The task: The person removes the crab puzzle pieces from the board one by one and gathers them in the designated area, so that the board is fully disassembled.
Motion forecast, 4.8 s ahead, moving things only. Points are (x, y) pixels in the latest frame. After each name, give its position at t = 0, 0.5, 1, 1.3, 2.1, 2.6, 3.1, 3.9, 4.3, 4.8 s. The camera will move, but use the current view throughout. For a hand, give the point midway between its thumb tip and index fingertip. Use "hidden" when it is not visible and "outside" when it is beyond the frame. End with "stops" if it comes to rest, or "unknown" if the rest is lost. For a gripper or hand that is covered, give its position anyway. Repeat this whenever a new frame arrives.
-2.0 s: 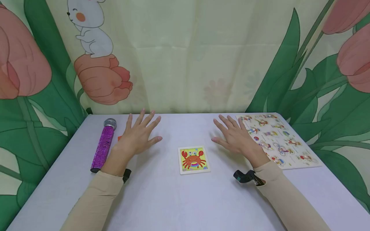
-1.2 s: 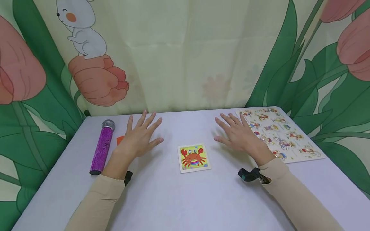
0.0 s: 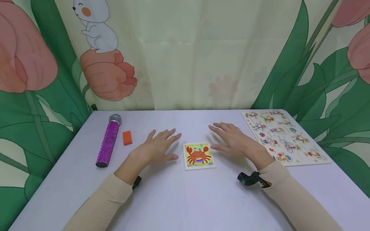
left hand: (180, 147) (185, 158) (188, 164) (190, 165) (189, 165) (188, 164) (187, 164) (189, 168) stops
right hand: (212, 137) (209, 142) (205, 146) (204, 147) (196, 147) (192, 146) stops

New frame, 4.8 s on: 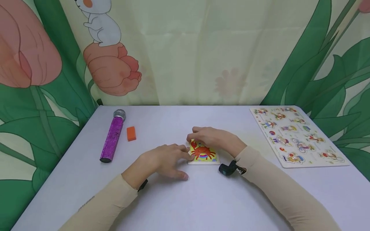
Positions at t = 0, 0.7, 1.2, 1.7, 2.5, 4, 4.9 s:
crab puzzle piece with red claw: (194, 144) (194, 143) (196, 139) (199, 139) (197, 138) (224, 125) (222, 130)
left hand: (193, 169) (192, 168) (192, 169) (192, 169) (192, 169) (191, 159) (185, 160)
right hand: (196, 144) (194, 141) (197, 143) (197, 142) (196, 140) (224, 126) (223, 132)

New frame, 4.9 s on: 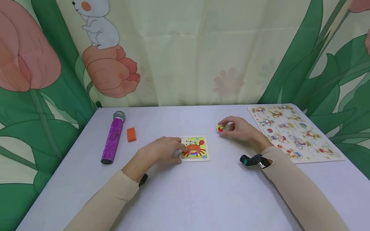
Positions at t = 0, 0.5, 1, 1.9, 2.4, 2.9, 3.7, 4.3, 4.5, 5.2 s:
crab puzzle piece with eyes: (193, 141) (193, 141) (193, 141) (193, 141) (193, 141) (191, 140) (194, 136) (192, 134) (194, 133) (208, 129)
right hand: (221, 131) (221, 131) (220, 129) (198, 134) (190, 141) (190, 143) (192, 138) (192, 137) (193, 136) (208, 132)

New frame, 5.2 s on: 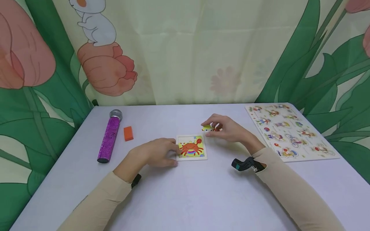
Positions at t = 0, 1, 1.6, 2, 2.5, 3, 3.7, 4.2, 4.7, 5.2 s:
crab puzzle piece with eyes: (206, 128) (225, 126) (227, 127) (227, 128) (227, 129) hidden hidden (228, 129) stops
right hand: (206, 131) (225, 127) (228, 129) (228, 129) (229, 129) (220, 126) (201, 135) (194, 142) (195, 143) (199, 143)

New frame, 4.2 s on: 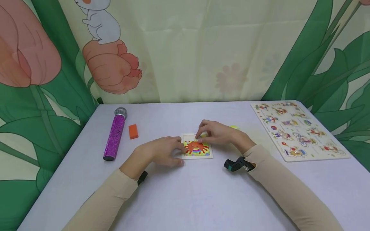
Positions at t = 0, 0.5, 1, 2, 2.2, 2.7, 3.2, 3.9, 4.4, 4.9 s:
crab puzzle piece with red claw: (204, 137) (204, 136) (204, 139) (204, 139) (204, 139) (204, 140) (205, 140) (208, 136) (221, 131) (233, 127)
right hand: (199, 141) (201, 142) (205, 142) (204, 142) (204, 142) (204, 142) (204, 142) (209, 138) (221, 133) (234, 129)

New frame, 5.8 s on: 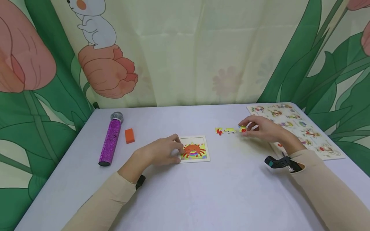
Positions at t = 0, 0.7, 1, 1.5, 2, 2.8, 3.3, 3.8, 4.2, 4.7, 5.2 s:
left hand: (182, 160) (182, 161) (182, 160) (182, 161) (181, 163) (181, 164) (181, 165) (182, 165) (183, 166) (181, 168) (181, 169)
right hand: (243, 131) (242, 131) (242, 132) (242, 132) (239, 129) (222, 128) (210, 129) (201, 132) (195, 135) (189, 140) (185, 148)

